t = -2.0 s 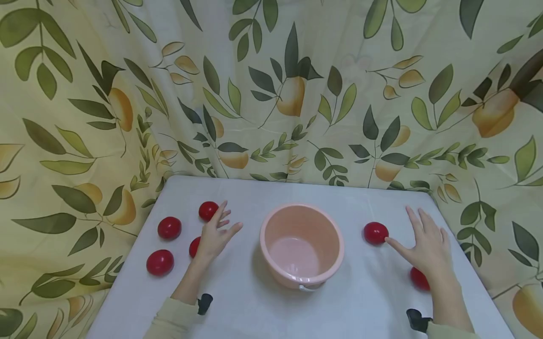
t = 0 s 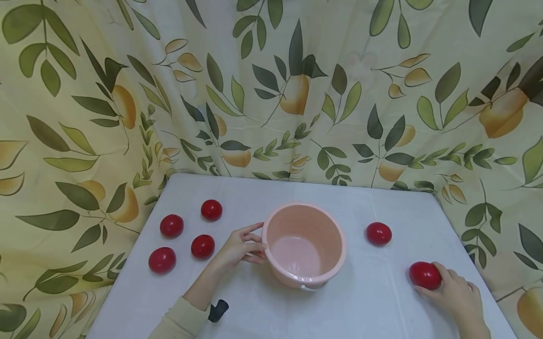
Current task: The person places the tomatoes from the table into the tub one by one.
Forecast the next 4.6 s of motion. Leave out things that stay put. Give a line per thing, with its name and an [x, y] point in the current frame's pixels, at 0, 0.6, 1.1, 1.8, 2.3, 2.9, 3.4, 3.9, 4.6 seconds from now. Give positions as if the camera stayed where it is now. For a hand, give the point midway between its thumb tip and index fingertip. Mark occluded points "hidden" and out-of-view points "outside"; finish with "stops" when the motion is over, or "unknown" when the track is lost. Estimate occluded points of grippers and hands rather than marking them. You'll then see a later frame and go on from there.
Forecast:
red tomato: [425, 275] [400, 230] [350, 214] [294, 231] [285, 235] [286, 239] [287, 242] [293, 240] [293, 240]
right hand: [434, 276] [410, 233] [360, 217] [304, 231] [294, 236] [295, 237] [300, 233] [300, 215] [383, 219]

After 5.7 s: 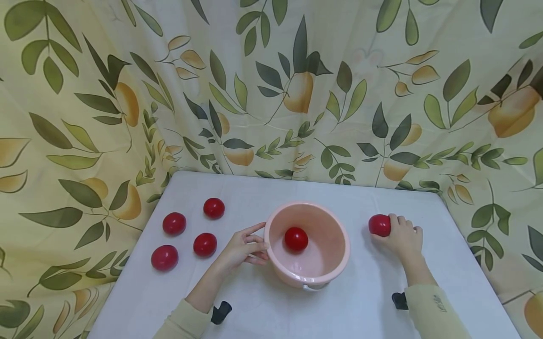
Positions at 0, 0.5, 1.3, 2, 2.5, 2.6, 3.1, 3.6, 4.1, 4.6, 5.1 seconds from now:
red tomato: [380, 225] [362, 199] [294, 232] [283, 248] stops
right hand: [390, 226] [374, 202] [303, 232] [292, 250] [292, 251] [292, 251] [291, 233] [350, 207] [358, 233] [356, 243] [356, 244]

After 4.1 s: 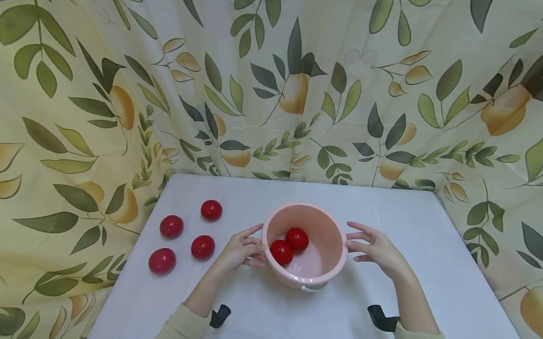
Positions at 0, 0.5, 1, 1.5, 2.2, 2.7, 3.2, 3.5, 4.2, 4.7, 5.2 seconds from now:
red tomato: [162, 262] [162, 262] [162, 262] [162, 262] [164, 261] [163, 261] [170, 248] [194, 228] [285, 225] [320, 250] [318, 253]
left hand: [275, 234] [276, 234] [272, 232] [226, 228] [174, 256] [172, 262] [181, 247] [204, 228] [295, 226] [329, 252] [324, 253]
right hand: [355, 232] [353, 242] stops

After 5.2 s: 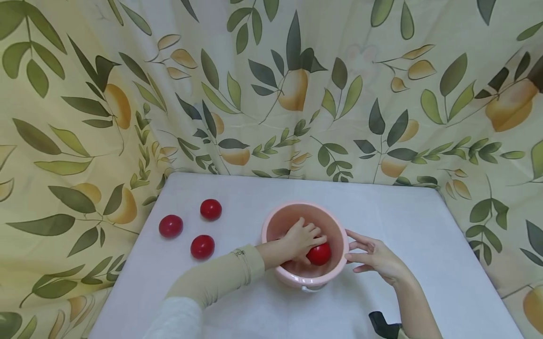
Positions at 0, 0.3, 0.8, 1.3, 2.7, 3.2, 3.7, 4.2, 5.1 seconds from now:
red tomato: [202, 247] [202, 247] [202, 247] [202, 247] [202, 247] [203, 247] [223, 228] [271, 217] [304, 261]
left hand: [325, 252] [323, 255] [326, 254] [324, 231] [210, 249] [214, 247] [233, 228] [281, 217] [313, 260]

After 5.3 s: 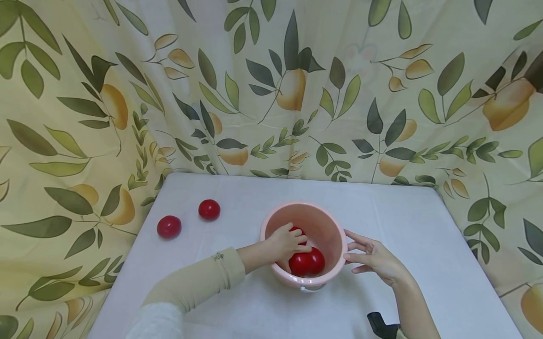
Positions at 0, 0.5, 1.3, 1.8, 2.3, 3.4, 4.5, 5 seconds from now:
red tomato: [169, 227] [169, 227] [169, 227] [169, 227] [170, 226] [213, 195] [310, 235] [312, 239]
left hand: [308, 261] [304, 260] [258, 196] [190, 207] [178, 226] [222, 196] [317, 235] [319, 238]

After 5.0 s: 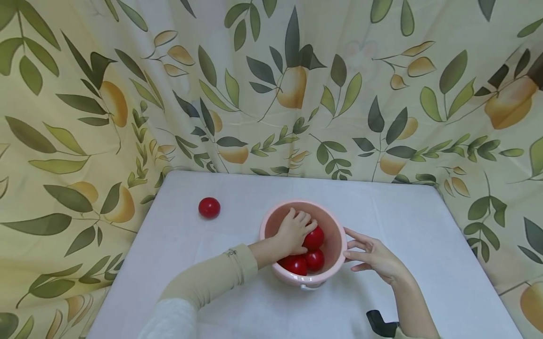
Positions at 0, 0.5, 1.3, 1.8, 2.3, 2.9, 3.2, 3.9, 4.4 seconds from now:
red tomato: [209, 207] [209, 207] [209, 207] [209, 207] [210, 207] [230, 190] [258, 189] [313, 244] [316, 260]
left hand: [319, 236] [321, 233] [248, 185] [222, 203] [219, 209] [240, 190] [267, 188] [322, 244] [323, 258]

